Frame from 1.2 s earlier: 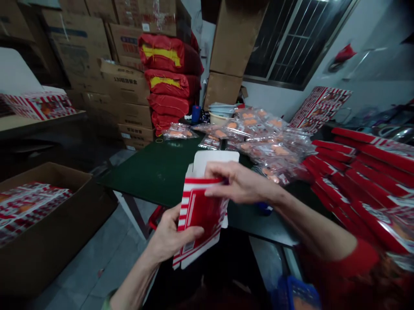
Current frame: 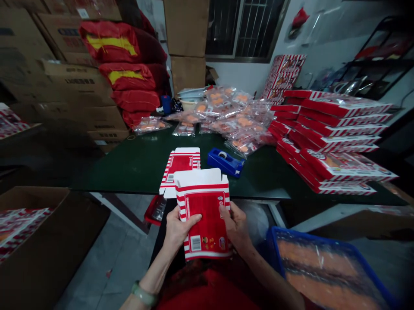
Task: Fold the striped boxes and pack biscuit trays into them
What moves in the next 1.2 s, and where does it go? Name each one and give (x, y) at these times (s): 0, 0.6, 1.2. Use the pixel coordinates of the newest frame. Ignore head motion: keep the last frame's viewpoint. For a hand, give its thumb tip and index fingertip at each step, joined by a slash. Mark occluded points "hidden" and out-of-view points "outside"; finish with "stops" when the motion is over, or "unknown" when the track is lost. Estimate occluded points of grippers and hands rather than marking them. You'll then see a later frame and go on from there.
red and white striped box: (204, 217) (198, 226) (197, 219)
left hand: (198, 214)/(192, 210) (180, 206)/(179, 199) (178, 198)/(175, 190)
right hand: (218, 208)/(216, 210) (215, 215)/(221, 194) (219, 196)/(216, 191)

